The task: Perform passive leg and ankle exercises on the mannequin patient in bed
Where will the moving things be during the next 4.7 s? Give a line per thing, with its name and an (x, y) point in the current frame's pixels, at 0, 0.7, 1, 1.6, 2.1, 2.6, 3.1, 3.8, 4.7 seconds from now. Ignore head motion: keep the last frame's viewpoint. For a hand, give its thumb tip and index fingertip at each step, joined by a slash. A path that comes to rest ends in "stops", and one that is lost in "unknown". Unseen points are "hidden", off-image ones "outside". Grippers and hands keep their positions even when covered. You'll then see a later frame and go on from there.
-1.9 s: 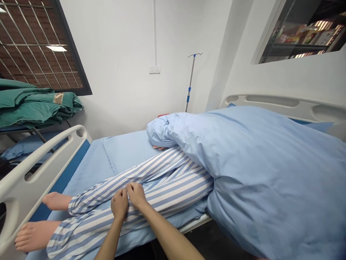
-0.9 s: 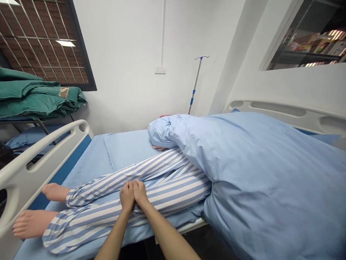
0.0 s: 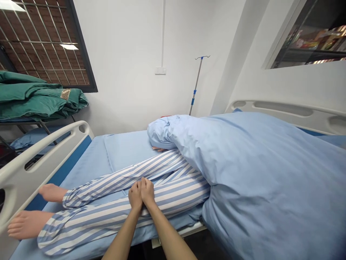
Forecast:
left hand: (141, 181)/(143, 186) (144, 183)/(145, 190) (150, 177)/(151, 185) (155, 181)/(156, 188) (161, 175)/(160, 182) (167, 176)/(168, 183) (169, 177)/(170, 185) (177, 173)/(179, 178) (127, 182)/(125, 189)
right hand: (144, 177)/(141, 185) (151, 181)/(149, 187) (155, 177)/(152, 185) (159, 174)/(159, 183) (166, 176)/(165, 185) (169, 174)/(167, 182) (178, 173)/(177, 181) (179, 170)/(180, 179) (190, 170)/(188, 175)

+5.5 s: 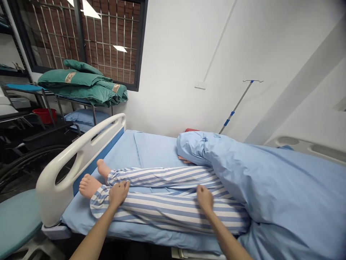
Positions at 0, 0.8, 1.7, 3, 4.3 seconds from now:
left hand: (128, 182)/(127, 186) (125, 177)/(127, 180) (128, 184)/(129, 181) (138, 180)/(139, 185) (147, 182)/(148, 188)
right hand: (198, 185)/(195, 191) (129, 178)/(123, 186) (133, 179)/(129, 186) (144, 179)/(140, 186) (152, 180)/(147, 186)

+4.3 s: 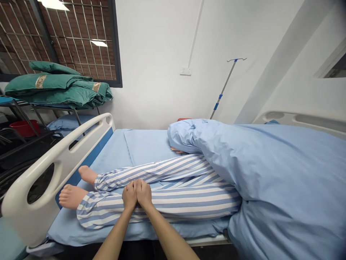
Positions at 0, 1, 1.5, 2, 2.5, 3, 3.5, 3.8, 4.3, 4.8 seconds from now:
left hand: (136, 180)/(137, 186) (142, 178)/(144, 186) (143, 179)/(145, 185) (147, 177)/(148, 184) (150, 179)/(151, 186) (153, 177)/(154, 184) (155, 178)/(157, 185) (157, 179)/(158, 187) (163, 178)/(165, 185) (165, 178)/(166, 185)
right hand: (140, 177)/(136, 184) (146, 175)/(142, 183) (147, 176)/(143, 184) (151, 175)/(146, 182) (154, 176)/(151, 184) (157, 177)/(151, 183) (159, 175)/(154, 183) (163, 175)/(160, 183) (168, 175)/(163, 183) (168, 175)/(164, 183)

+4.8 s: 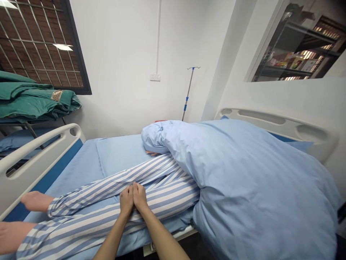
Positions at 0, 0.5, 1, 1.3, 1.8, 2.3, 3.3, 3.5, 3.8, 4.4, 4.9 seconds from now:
left hand: (132, 186)/(134, 193) (134, 187)/(135, 195) (139, 180)/(139, 188) (142, 184)/(143, 191) (142, 185)/(143, 192) (150, 179)/(150, 187) (150, 185)/(150, 193) (149, 184)/(150, 193) (153, 176)/(153, 184) (157, 181)/(157, 189) (158, 180)/(158, 189)
right hand: (135, 182)/(132, 192) (141, 181)/(139, 191) (144, 181)/(140, 190) (145, 180)/(141, 189) (148, 179)/(146, 188) (152, 178)/(148, 186) (155, 176)/(155, 185) (156, 178)/(154, 186) (160, 176)/(158, 185) (160, 174)/(160, 183) (169, 174)/(167, 183)

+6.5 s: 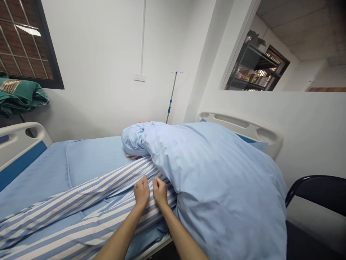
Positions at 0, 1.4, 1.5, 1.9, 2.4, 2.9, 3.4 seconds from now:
mannequin's right leg in striped pajamas: (76, 198) (76, 198) (76, 198) (76, 198) (76, 198) (76, 198) (44, 210)
left hand: (145, 176)/(148, 185) (115, 197)/(118, 206) (77, 207)/(80, 217) (23, 232)/(28, 239) (22, 236)/(30, 235) (22, 237)/(31, 236) outside
right hand: (154, 178)/(155, 188) (155, 180)/(160, 186) (155, 180)/(159, 187) (153, 181)/(158, 187) (147, 185)/(152, 190) (64, 202)/(70, 204) outside

